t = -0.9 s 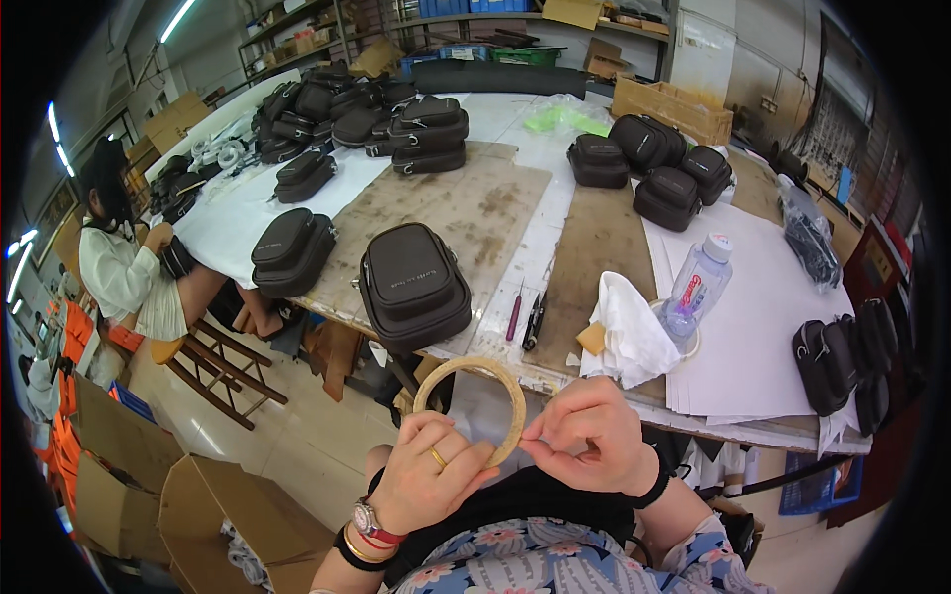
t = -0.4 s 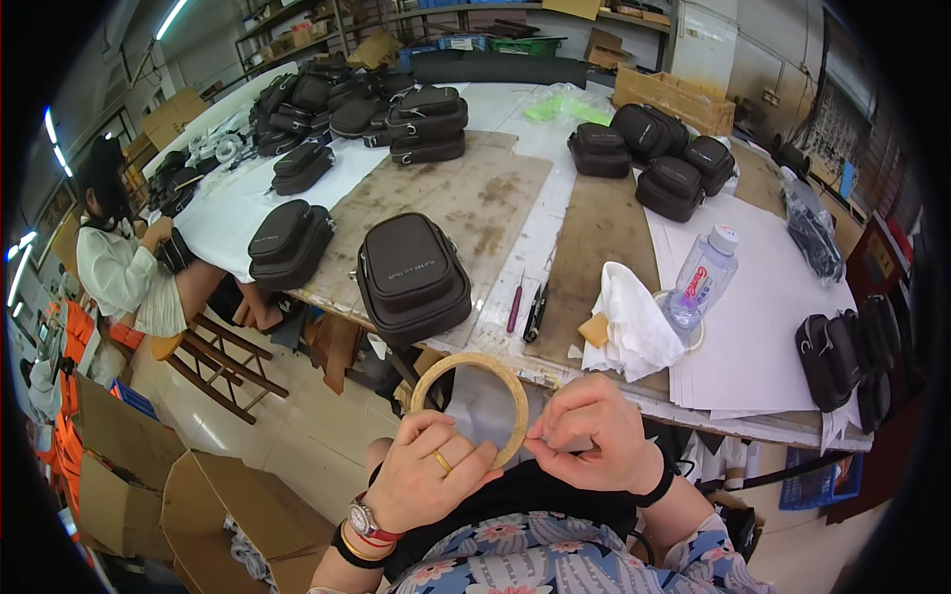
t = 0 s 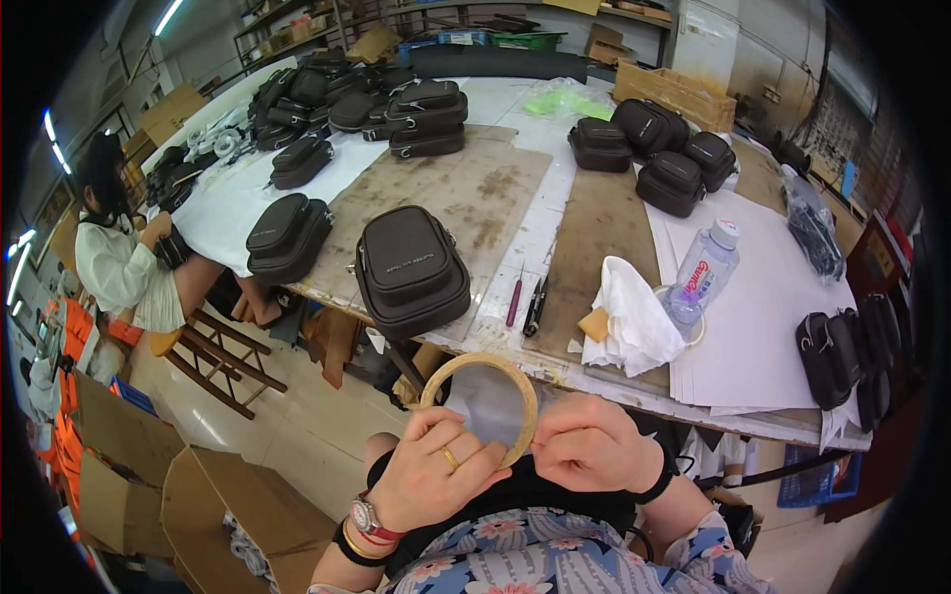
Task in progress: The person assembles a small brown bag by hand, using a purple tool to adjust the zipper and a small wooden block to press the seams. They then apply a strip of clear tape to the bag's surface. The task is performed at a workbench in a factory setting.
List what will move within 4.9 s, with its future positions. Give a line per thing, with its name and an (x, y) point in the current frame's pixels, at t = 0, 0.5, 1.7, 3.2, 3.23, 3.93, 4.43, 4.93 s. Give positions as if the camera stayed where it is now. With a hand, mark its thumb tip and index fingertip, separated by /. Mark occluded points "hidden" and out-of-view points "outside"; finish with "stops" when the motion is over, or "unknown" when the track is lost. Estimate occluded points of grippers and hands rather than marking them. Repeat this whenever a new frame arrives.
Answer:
roll of tan tape: (478, 410) (477, 408) (483, 409) (462, 386) (466, 384) (545, 282) stops
small dark brown zippered bag: (412, 270) (412, 270) (412, 270) (412, 270) (412, 270) (412, 270) (422, 268) (460, 263)
left hand: (503, 473)/(500, 449) (502, 470)/(499, 448) (505, 464)/(502, 444) (504, 422)/(496, 411) (505, 421)/(498, 411) (560, 318)/(568, 286) (389, 296)/(375, 297) (416, 283)/(405, 271)
right hand: (533, 456)/(539, 452) (536, 448)/(561, 444) (543, 443)/(564, 450) (531, 410)/(531, 399) (532, 409)/(533, 398) (667, 392)/(670, 390) (618, 422)/(620, 419) (594, 421)/(601, 399)

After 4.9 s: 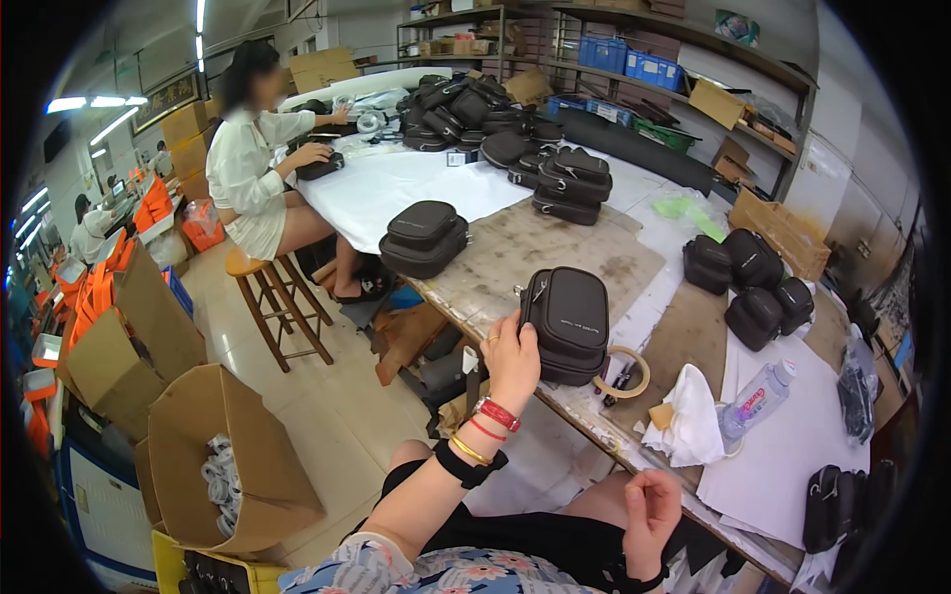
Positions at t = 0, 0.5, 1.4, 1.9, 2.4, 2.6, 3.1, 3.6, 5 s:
small dark brown zippered bag: (565, 324) (561, 319) (561, 404) (565, 402) (564, 404) (575, 424) (566, 426) (570, 426) (780, 466)
small strip of tape: hidden hidden hidden (594, 428) (586, 423) (574, 408) (589, 413) (562, 398) hidden
left hand: (528, 326)/(518, 312) (520, 326)/(515, 319) (530, 454)/(549, 406) (539, 461)/(558, 427) (530, 459)/(549, 422) (519, 450)/(530, 399) (526, 457)/(535, 404) (512, 442)/(517, 391) (559, 380)/(565, 350)
right hand: (629, 492)/(643, 475) (605, 350)/(619, 331) (606, 447)/(636, 420) (597, 438)/(629, 411) (592, 438)/(628, 409) (638, 452)/(660, 434) (577, 469)/(601, 429) (643, 472)/(679, 420) (794, 514)/(816, 503)

